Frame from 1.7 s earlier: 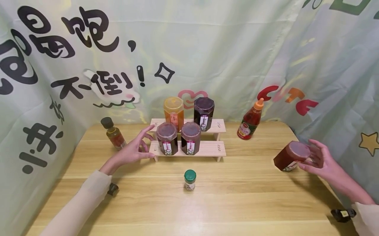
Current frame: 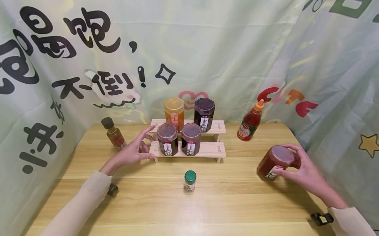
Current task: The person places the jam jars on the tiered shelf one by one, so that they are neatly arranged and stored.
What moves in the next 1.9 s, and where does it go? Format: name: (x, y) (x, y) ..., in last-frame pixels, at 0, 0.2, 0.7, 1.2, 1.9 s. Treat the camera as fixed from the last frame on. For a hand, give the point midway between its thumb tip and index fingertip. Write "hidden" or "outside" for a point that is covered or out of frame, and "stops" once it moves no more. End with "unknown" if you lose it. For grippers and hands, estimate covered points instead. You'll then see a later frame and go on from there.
red jam jar: (275, 163) (269, 163) (254, 158) (236, 150) hidden
right hand: (283, 160) (277, 159) (259, 154) (241, 146) unknown

